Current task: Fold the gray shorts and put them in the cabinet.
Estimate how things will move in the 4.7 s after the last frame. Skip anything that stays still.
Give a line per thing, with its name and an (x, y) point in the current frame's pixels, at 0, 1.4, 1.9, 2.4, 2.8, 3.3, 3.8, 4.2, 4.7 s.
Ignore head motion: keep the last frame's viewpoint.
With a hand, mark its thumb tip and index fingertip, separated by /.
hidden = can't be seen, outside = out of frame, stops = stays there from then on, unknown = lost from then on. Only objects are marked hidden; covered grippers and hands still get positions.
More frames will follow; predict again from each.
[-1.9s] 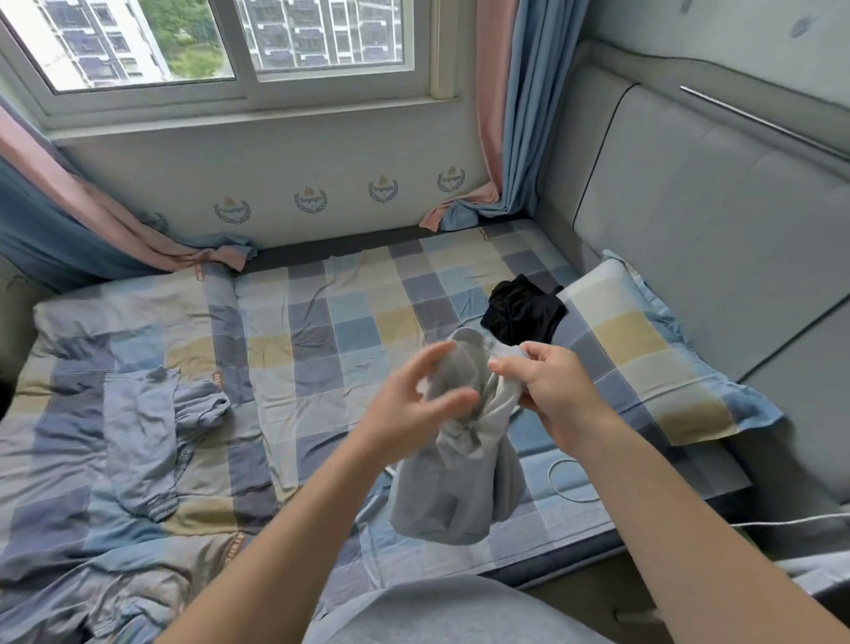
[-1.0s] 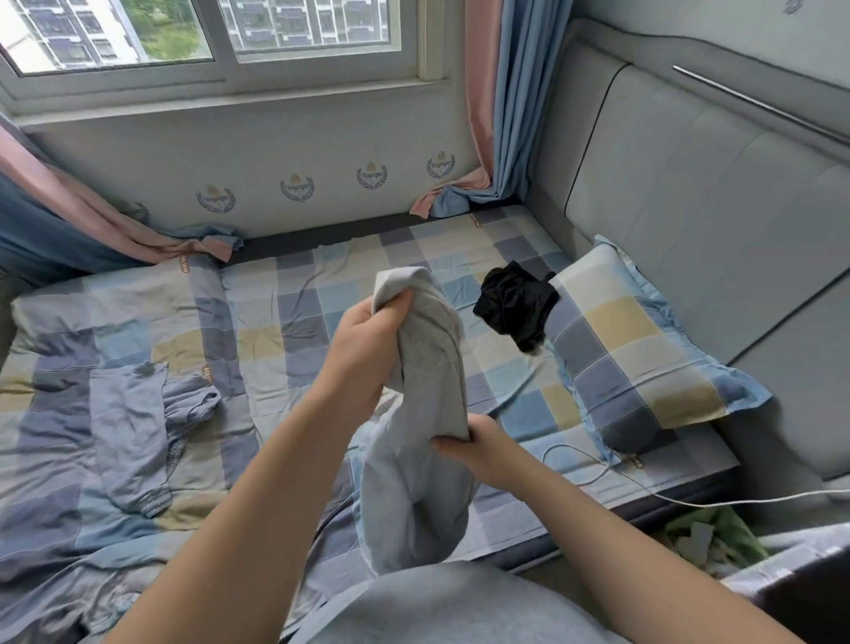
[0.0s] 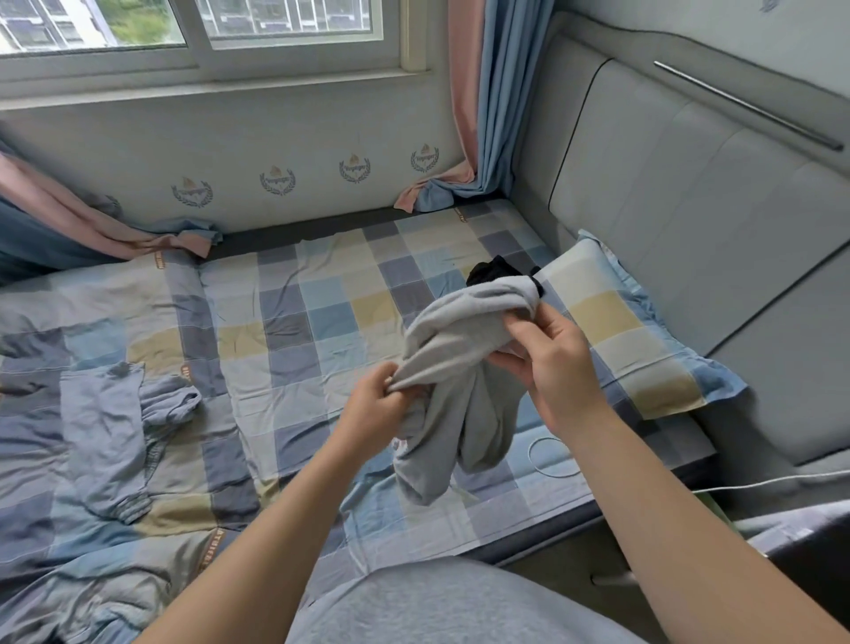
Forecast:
gray drawstring shorts: (461, 378) (465, 441) (443, 454) (390, 442) (430, 454) (430, 466) (413, 472) (398, 477) (411, 439)
left hand: (413, 393)/(412, 394) (380, 450)/(385, 449) (397, 375)/(403, 384) (363, 384)/(380, 368) (294, 448)/(309, 423) (253, 453)/(276, 443) (222, 478)/(239, 459) (234, 463)/(224, 455) (263, 409)/(266, 405)
right hand: (507, 317)/(491, 297) (524, 353)/(504, 336) (502, 426)/(498, 441) (455, 374)/(436, 378) (545, 366)/(526, 362) (580, 396)/(571, 395) (584, 410)/(564, 408) (550, 400)/(541, 393) (544, 374)/(543, 369)

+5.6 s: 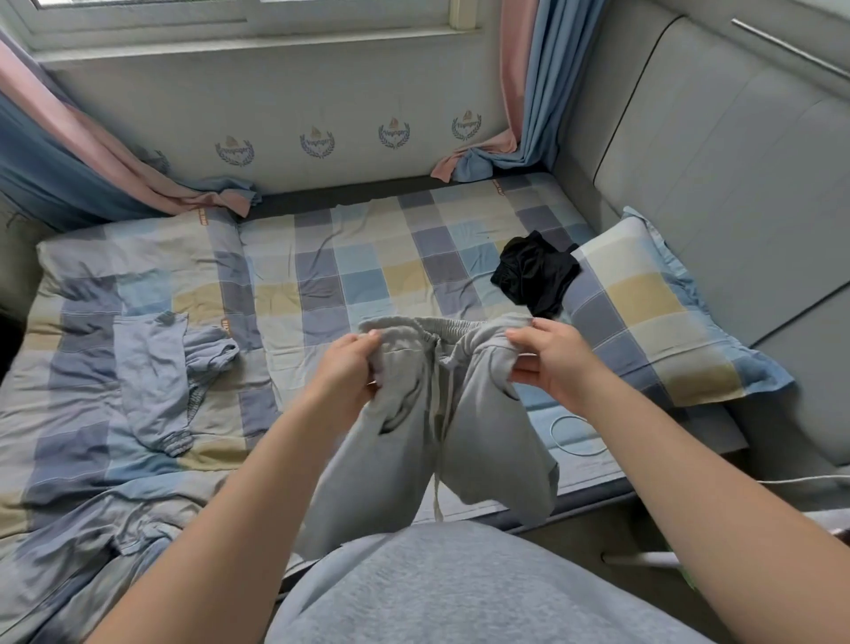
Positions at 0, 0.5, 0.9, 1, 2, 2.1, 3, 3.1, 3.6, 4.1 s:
gray drawstring shorts: (436, 418) (438, 392) (433, 408) (428, 417) (390, 286) (383, 286) (395, 496) (395, 517) (385, 493) (389, 486)
left hand: (376, 337)/(394, 347) (454, 366)/(440, 336) (408, 361)/(415, 340) (393, 359)/(400, 340) (318, 252)/(330, 232) (316, 263)/(328, 244) (358, 628)/(364, 621) outside (347, 498)/(354, 500) (354, 487)/(331, 485)
right hand: (506, 336)/(498, 332) (482, 346)/(455, 346) (482, 380)/(467, 357) (466, 403)/(450, 372) (446, 243)/(445, 239) (444, 254)/(442, 250) (434, 619)/(437, 609) (431, 639)/(434, 628) (409, 477)/(418, 475) (418, 463)/(439, 449)

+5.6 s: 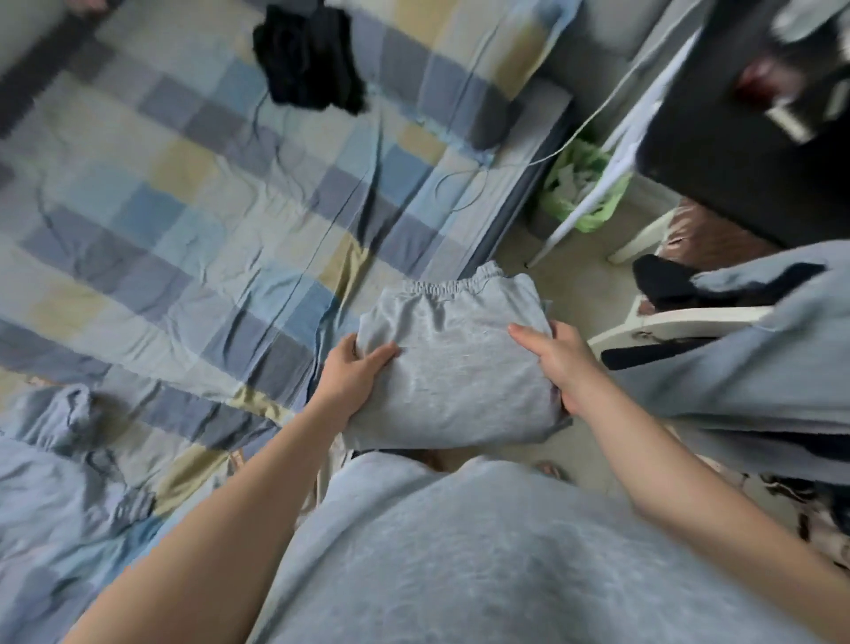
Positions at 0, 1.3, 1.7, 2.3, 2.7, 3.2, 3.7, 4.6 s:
gray drawstring shorts: (454, 361) outside outside outside outside outside outside outside
left hand: (398, 341)/(380, 337) outside outside outside outside outside outside outside
right hand: (507, 326)/(507, 327) outside outside outside outside outside outside outside

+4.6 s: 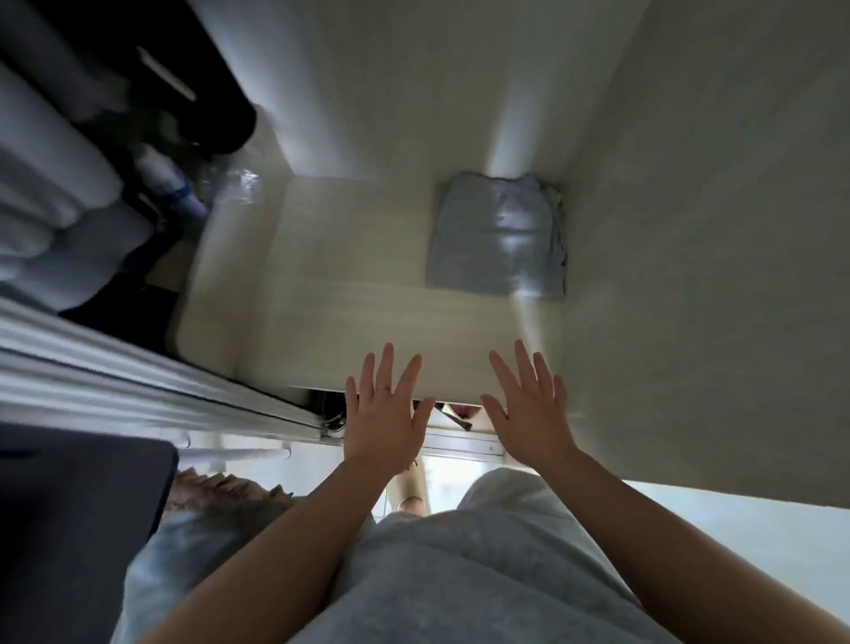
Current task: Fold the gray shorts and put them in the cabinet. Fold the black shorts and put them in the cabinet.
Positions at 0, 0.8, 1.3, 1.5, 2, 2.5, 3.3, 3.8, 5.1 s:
left hand: (428, 395)/(414, 353) outside outside unknown
right hand: (486, 393)/(495, 351) outside outside outside unknown

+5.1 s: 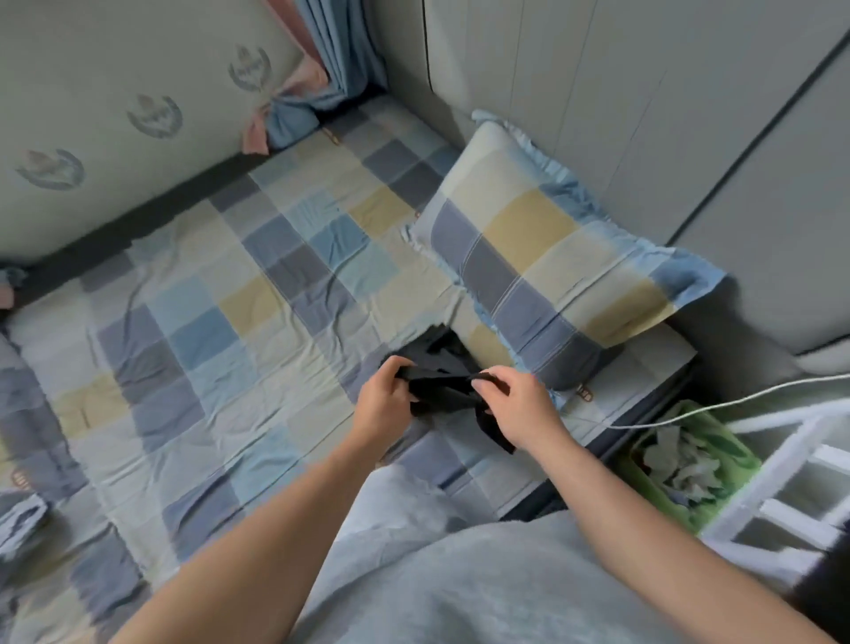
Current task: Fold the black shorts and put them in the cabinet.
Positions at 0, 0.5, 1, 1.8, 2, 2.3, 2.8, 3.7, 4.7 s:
black shorts with white logo: (445, 378) (489, 565) outside outside outside outside outside outside outside
left hand: (395, 388)/(418, 375) (366, 427)/(379, 453) (86, 572)/(116, 564) outside outside outside outside outside outside
right hand: (473, 381)/(473, 389) (487, 470)/(525, 487) (187, 617)/(242, 643) outside outside outside outside (204, 610)/(200, 637) outside/(48, 582)

